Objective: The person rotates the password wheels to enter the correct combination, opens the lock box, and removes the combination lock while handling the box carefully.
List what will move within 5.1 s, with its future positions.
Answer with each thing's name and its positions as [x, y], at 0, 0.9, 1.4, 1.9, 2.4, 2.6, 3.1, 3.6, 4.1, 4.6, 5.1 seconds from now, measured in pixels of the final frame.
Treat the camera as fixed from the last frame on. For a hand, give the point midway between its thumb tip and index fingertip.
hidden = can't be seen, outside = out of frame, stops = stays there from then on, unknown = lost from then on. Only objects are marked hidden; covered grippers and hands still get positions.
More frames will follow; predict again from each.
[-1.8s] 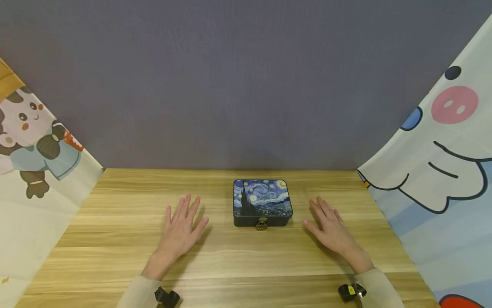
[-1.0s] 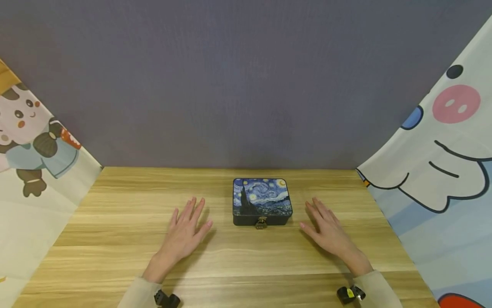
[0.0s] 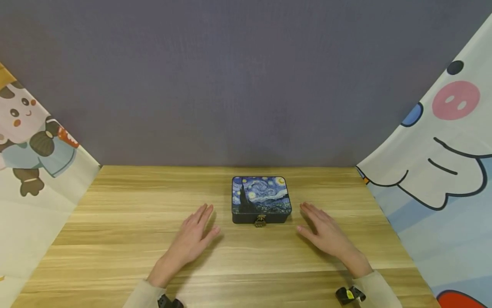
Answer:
left hand: [215, 219] [221, 223] [224, 225] [227, 227] [231, 227] [232, 227] [236, 228] [239, 227] [242, 228] [245, 230] [249, 230]
right hand: [302, 218] [299, 224] [297, 226] [295, 227] [293, 228] [293, 228] [291, 228] [288, 228] [285, 228] [282, 228] [279, 229]

